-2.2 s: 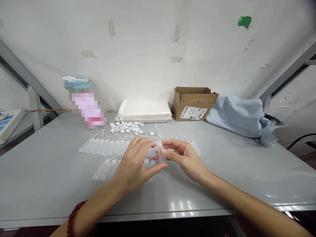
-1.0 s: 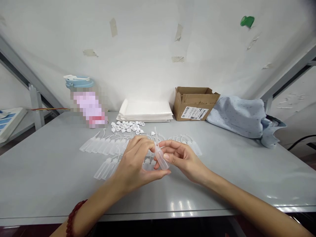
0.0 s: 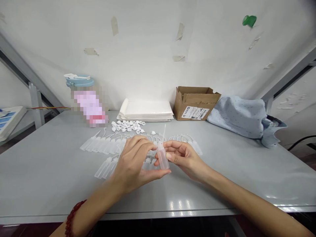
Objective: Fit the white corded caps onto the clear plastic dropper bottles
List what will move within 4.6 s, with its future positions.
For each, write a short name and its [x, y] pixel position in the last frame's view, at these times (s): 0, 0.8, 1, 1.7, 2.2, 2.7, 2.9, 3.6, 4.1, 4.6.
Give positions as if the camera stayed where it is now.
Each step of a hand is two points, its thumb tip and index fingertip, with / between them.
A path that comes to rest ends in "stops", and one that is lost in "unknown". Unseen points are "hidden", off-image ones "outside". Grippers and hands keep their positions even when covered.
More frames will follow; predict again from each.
clear plastic dropper bottle: [163, 157] [164, 152] [162, 148] [164, 155] [160, 169] stops
left hand: [168, 166]/[159, 154] [167, 161]/[159, 159] [164, 160]/[160, 139] [163, 162]/[166, 147] [158, 179]/[162, 163] [158, 180]/[161, 167] [157, 180]/[160, 166] [162, 184]/[161, 165] [151, 129]/[152, 129] [157, 133]/[154, 131]
right hand: [166, 155]/[159, 150] [167, 148]/[159, 143] [165, 149]/[161, 141] [162, 152]/[161, 150] [168, 166]/[166, 172] [169, 169]/[166, 173] [168, 167]/[165, 171] [170, 164]/[165, 169] [189, 133]/[187, 135] [198, 134]/[195, 134]

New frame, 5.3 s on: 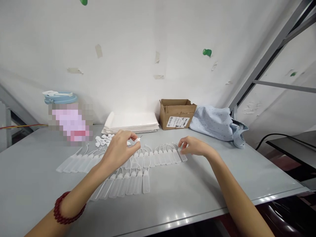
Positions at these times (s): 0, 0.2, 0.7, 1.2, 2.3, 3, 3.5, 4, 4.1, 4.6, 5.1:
clear plastic dropper bottle: [182, 155] [185, 153] [166, 141] [155, 152] [153, 154] [155, 151] [153, 152] [154, 150] [155, 151] [153, 159] hidden
small white cap: [138, 140] [138, 141] [144, 142] [149, 148] [148, 152] [148, 151] [147, 151] [145, 149] [147, 149] [148, 153] [149, 158]
left hand: [138, 142]/[138, 141] [138, 143]/[139, 137] [146, 143]/[146, 142] [151, 149]/[151, 147] [150, 153]/[150, 158] [150, 150]/[148, 158] [149, 153]/[155, 149] [150, 150]/[151, 150] [151, 151]/[151, 151] [150, 161]/[157, 161] [153, 162]/[156, 161]
right hand: [183, 153]/[179, 150] [183, 152]/[179, 150] [165, 141]/[161, 135] [153, 154]/[147, 146] [157, 158]/[148, 150] [155, 153]/[151, 148] [153, 149]/[152, 156] [154, 154]/[150, 148] [154, 155]/[149, 149] [152, 161]/[150, 156] [149, 170]/[150, 160]

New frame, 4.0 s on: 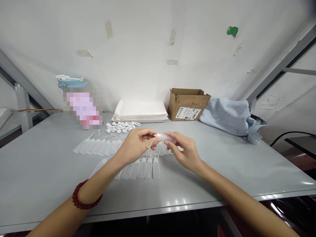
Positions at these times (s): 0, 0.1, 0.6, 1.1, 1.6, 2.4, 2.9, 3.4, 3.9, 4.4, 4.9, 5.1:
clear plastic dropper bottle: [167, 138] [168, 139] [167, 147] hidden hidden [173, 151] [174, 150] [172, 151] [174, 143] [176, 136] [186, 122] [185, 123]
small white cap: [159, 136] [160, 137] [161, 141] [162, 145] [166, 148] [171, 150] [170, 150] [171, 144] [172, 139] [172, 135] [183, 119] [182, 119]
left hand: [163, 138]/[163, 138] [164, 139]/[164, 139] [162, 149]/[170, 149] [165, 150]/[168, 149] [168, 153]/[168, 152] [169, 150]/[171, 154] [170, 151]/[166, 159] [169, 150]/[162, 162] [169, 152]/[165, 159] [154, 134]/[154, 138] [142, 131]/[141, 130] [140, 132]/[138, 131]
right hand: [167, 142]/[162, 136] [166, 143]/[161, 137] [165, 149]/[162, 144] [161, 157]/[162, 148] [168, 146]/[168, 147] [169, 137]/[170, 142] [169, 139]/[171, 143] [168, 142]/[169, 145] [167, 142]/[168, 146] [176, 126]/[177, 132] [183, 123]/[186, 121] [182, 123]/[185, 121]

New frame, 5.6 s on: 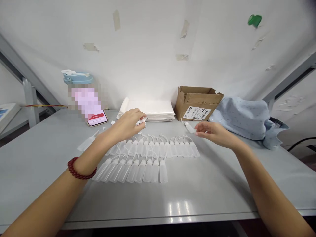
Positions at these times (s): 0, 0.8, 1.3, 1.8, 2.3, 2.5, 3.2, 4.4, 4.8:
clear plastic dropper bottle: [195, 149] [195, 149] [182, 138] [180, 140] [176, 141] [176, 140] [180, 141] [172, 144] [172, 144]
small white cap: [143, 122] [147, 125] [165, 129] [170, 132] [170, 134] [171, 135] [173, 136] [169, 140] [168, 141]
left hand: [145, 122]/[146, 120] [150, 126]/[152, 126] [169, 130]/[171, 128] [171, 129]/[170, 128] [170, 131]/[170, 130] [171, 133]/[171, 131] [176, 135]/[175, 134] [172, 139]/[168, 147] [171, 142]/[172, 144]
right hand: [196, 132]/[196, 132] [197, 156]/[191, 144] [182, 147]/[175, 129] [180, 151]/[169, 132] [178, 150]/[167, 133] [179, 150]/[168, 133] [173, 145]/[170, 135] [169, 147]/[166, 142] [169, 147]/[167, 141]

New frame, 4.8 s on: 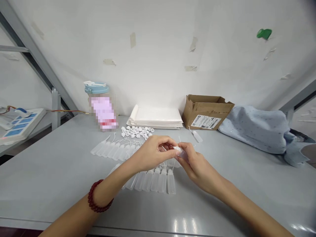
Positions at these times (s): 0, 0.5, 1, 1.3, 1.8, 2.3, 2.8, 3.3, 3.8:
clear plastic dropper bottle: [182, 153] [183, 154] [190, 154] [189, 151] [187, 153] [186, 151] [190, 156] [185, 151] [186, 149]
small white cap: [177, 149] [178, 151] [185, 151] [186, 148] [183, 148] [180, 149] [182, 152] [179, 149] [179, 148]
left hand: [180, 151]/[181, 153] [178, 156]/[182, 154] [181, 151]/[190, 153] [184, 148]/[184, 148] [181, 149]/[177, 153] [181, 151]/[179, 150] [182, 154]/[182, 159] [178, 148]/[170, 161] [177, 145]/[171, 157]

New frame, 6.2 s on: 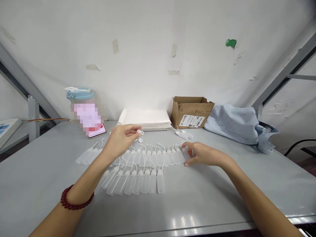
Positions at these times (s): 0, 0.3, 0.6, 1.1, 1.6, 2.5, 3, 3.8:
clear plastic dropper bottle: [187, 155] [186, 141] [175, 145] [173, 152] [170, 157] [174, 160] [172, 156] [171, 158]
small white cap: [140, 132] [145, 133] [158, 140] [166, 147] [166, 155] [168, 158] [167, 154] [165, 157]
left hand: [144, 133]/[142, 128] [151, 136]/[146, 134] [162, 142]/[160, 138] [168, 147]/[167, 146] [167, 153]/[169, 156] [168, 158]/[174, 158] [168, 150]/[167, 156] [166, 157]/[164, 162]
right hand: [187, 165]/[182, 151] [185, 150]/[180, 135] [171, 146]/[169, 139] [169, 145]/[171, 156] [168, 152]/[171, 166] [169, 149]/[176, 160] [167, 152]/[168, 162] [164, 159]/[167, 164]

